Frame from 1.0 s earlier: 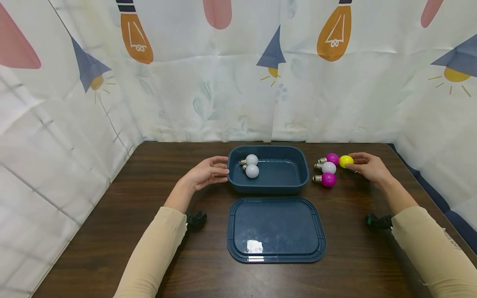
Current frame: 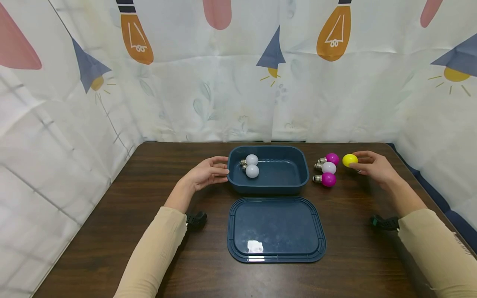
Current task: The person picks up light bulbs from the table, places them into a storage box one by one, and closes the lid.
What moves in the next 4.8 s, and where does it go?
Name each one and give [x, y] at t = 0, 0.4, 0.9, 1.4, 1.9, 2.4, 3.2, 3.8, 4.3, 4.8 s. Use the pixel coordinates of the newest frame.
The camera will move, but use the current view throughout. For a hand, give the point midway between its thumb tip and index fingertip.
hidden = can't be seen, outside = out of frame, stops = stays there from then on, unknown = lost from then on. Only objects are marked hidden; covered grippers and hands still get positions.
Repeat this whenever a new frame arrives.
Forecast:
yellow light bulb: [350, 161] [351, 158] [348, 155] [343, 151] [337, 149] [330, 149] [317, 149] [309, 150] [302, 151] [294, 153]
right hand: [348, 159] [349, 156] [346, 153] [341, 150] [333, 147] [327, 147] [314, 148] [306, 150] [299, 151] [289, 154]

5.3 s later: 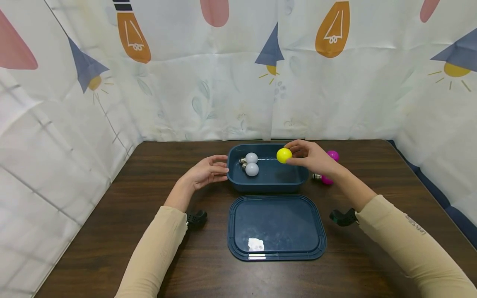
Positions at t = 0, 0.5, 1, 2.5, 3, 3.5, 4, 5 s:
yellow light bulb: [284, 156] [277, 158] [270, 161] [253, 169] [250, 171] [248, 172] [245, 173] [243, 175]
right hand: [280, 155] [272, 158] [265, 161] [248, 169] [244, 171] [242, 172] [238, 172] [237, 175]

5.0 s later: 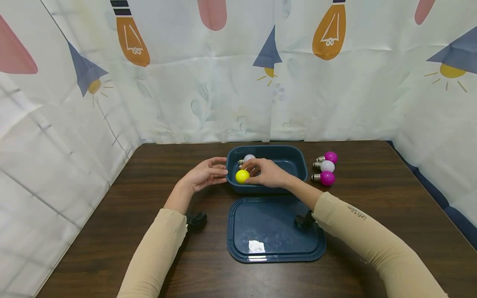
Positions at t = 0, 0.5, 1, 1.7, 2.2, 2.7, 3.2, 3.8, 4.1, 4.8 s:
right hand: [236, 176] [236, 178] [238, 176] [251, 171] [265, 166] [279, 160] [297, 154] [316, 150] [322, 147] [330, 147]

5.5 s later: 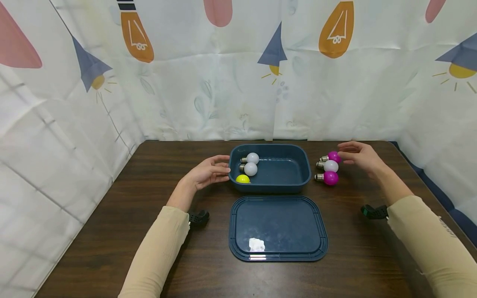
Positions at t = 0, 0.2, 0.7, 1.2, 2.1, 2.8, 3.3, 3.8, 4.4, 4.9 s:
magenta light bulb: [332, 157] [332, 157] [332, 157] [332, 156] [337, 154] [335, 148] [326, 147] [315, 146] [302, 148] [292, 150]
right hand: [334, 149] [333, 150] [329, 151] [328, 153] [334, 149] [332, 144] [323, 142] [312, 143] [296, 144] [286, 149]

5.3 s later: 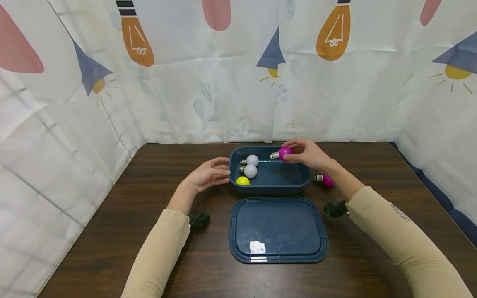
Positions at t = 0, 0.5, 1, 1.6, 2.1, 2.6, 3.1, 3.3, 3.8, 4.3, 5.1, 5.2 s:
magenta light bulb: [283, 154] [277, 157] [272, 158] [270, 161] [269, 162] [267, 165] stops
right hand: [277, 152] [271, 155] [266, 156] [263, 158] [261, 160] [262, 160] [265, 158] [267, 157] [283, 153] [302, 150] [324, 153] [327, 154]

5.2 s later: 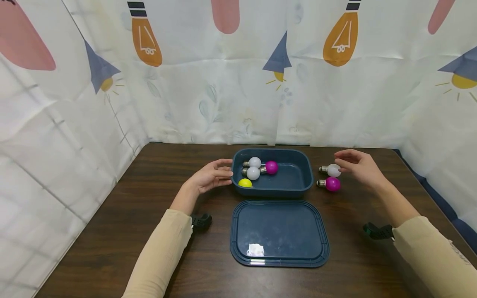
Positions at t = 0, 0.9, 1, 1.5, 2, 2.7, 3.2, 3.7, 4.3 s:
white light bulb: [332, 170] [332, 170] [332, 170] [332, 170] [332, 170] [331, 171] [334, 168] [336, 164] [335, 160]
right hand: [331, 158] [344, 164] [343, 165] [339, 168] [334, 170] [325, 167] [328, 164] [331, 161] [329, 157]

